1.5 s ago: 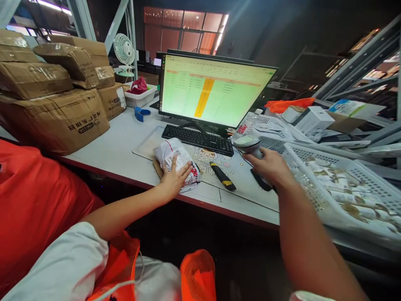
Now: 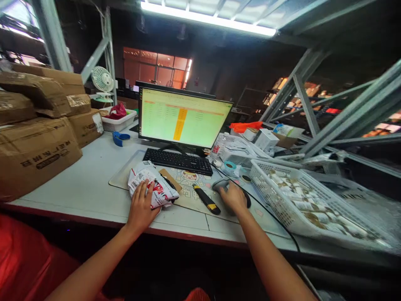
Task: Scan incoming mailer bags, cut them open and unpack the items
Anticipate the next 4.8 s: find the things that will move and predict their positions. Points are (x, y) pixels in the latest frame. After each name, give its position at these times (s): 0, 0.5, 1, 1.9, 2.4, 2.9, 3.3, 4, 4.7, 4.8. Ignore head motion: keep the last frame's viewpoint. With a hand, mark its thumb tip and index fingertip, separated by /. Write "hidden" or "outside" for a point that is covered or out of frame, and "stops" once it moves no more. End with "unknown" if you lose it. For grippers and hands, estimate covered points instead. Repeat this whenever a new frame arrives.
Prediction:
white printed mailer bag with blue lining: (152, 184) (152, 184) (147, 181) (147, 186) (147, 197) (154, 198) (156, 198) (155, 198) (159, 201) (157, 198)
black and yellow utility knife: (206, 199) (206, 199) (206, 199) (196, 188) (188, 196) (164, 208) (205, 188) (210, 202) stops
left hand: (158, 202)/(153, 182) (158, 202)/(154, 184) (151, 199)/(139, 182) (128, 206)/(139, 189) (131, 206)/(141, 202) (147, 223)/(148, 186) (151, 210)/(150, 186) (153, 184)/(151, 188) (158, 194)/(160, 189) (156, 201)/(156, 193)
right hand: (222, 187)/(228, 182) (196, 174)/(197, 169) (191, 178)/(192, 172) (194, 183)/(191, 178) (184, 201)/(177, 194) (170, 204)/(164, 201) (205, 190)/(204, 186) (157, 203)/(153, 192) (163, 225)/(156, 214) (163, 225)/(155, 213)

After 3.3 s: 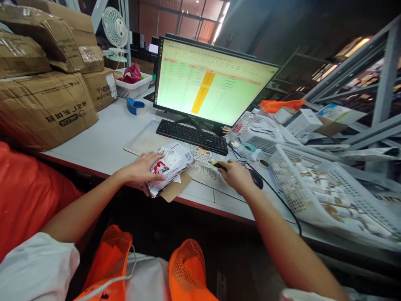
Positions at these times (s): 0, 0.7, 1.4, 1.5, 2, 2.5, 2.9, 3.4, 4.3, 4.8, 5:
white printed mailer bag with blue lining: (170, 167) (169, 167) (173, 170) (172, 167) (167, 168) (164, 165) (170, 173) (164, 172) (164, 177) (162, 179) (167, 169)
black and yellow utility knife: (220, 166) (223, 179) stops
left hand: (165, 177)/(165, 155) (168, 154)/(166, 158) (173, 164)/(175, 159) (170, 170)/(171, 163) (170, 167)/(171, 165) (161, 141)/(163, 136) (170, 156)/(172, 150) (165, 169)/(174, 159) (171, 177)/(169, 177) (176, 186)/(170, 185) (172, 190)/(166, 189)
right hand: (220, 167)/(219, 163) (170, 172)/(167, 162) (175, 191)/(169, 181) (175, 191)/(168, 180) (170, 184)/(168, 180) (164, 185)/(162, 184) (184, 180)/(178, 173) (182, 166)/(179, 157) (178, 173)/(181, 161) (186, 163)/(183, 158) (190, 152)/(186, 149)

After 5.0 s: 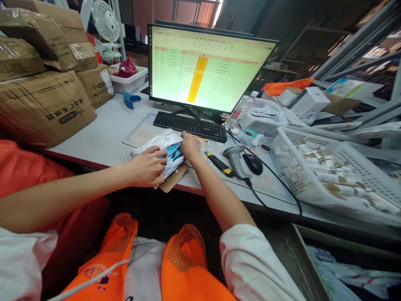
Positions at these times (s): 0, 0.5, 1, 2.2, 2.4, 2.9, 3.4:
white printed mailer bag with blue lining: (162, 157) (159, 153) (154, 151) (155, 157) (154, 154) (155, 152) (189, 132)
left hand: (165, 175)/(160, 175) (143, 154)/(148, 151) (154, 148)/(155, 149) (152, 159)/(157, 154) (149, 154)/(156, 146) (141, 149)/(148, 148) (107, 136)/(105, 137)
right hand: (185, 141)/(181, 138) (173, 154)/(175, 142) (166, 147)/(164, 149) (165, 172)/(160, 166) (163, 170)/(161, 163) (164, 152)/(163, 144) (204, 137)/(205, 145)

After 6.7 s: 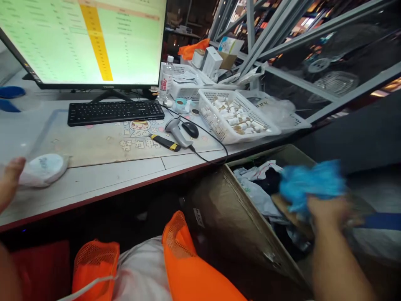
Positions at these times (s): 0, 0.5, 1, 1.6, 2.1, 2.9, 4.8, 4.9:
black and yellow utility knife: (165, 143) (165, 143) (165, 143) (110, 140) (139, 134) (146, 138) stops
small round white jar with blue label: hidden (65, 170) (90, 157) (109, 147) (111, 150) (102, 139) (107, 132) (106, 132)

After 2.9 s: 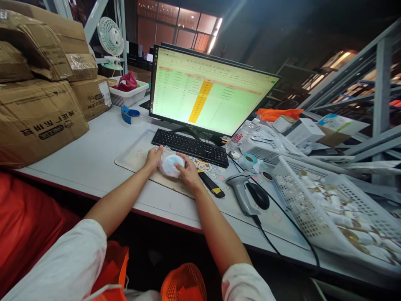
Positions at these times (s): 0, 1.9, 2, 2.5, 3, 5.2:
gray handheld barcode scanner: (242, 192) (242, 192) (242, 187) (244, 183) (207, 176) (239, 189)
small round white jar with blue label: (172, 164) (177, 160) (177, 160) (177, 160) (177, 160) (184, 143)
left hand: (163, 145)/(163, 154) (179, 163)/(176, 150) (179, 163)/(176, 150) (179, 164)/(177, 150) (179, 164)/(177, 150) (181, 152)/(178, 142)
right hand: (174, 164)/(175, 154) (263, 200)/(266, 193) (240, 191)/(245, 186) (238, 180)/(248, 181) (210, 182)/(209, 168) unknown

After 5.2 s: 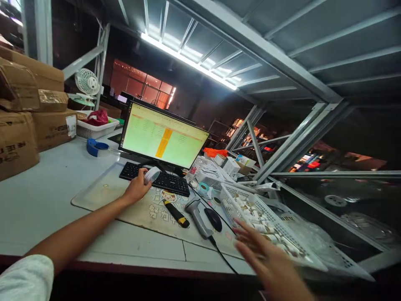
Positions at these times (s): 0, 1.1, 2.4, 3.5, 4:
small round white jar with blue label: (152, 176) (150, 195) (150, 189) (152, 193) (153, 198)
left hand: (150, 185)/(147, 175) (150, 192)/(158, 185) (148, 186)/(155, 182) (148, 193)/(151, 191) (152, 189)/(152, 188)

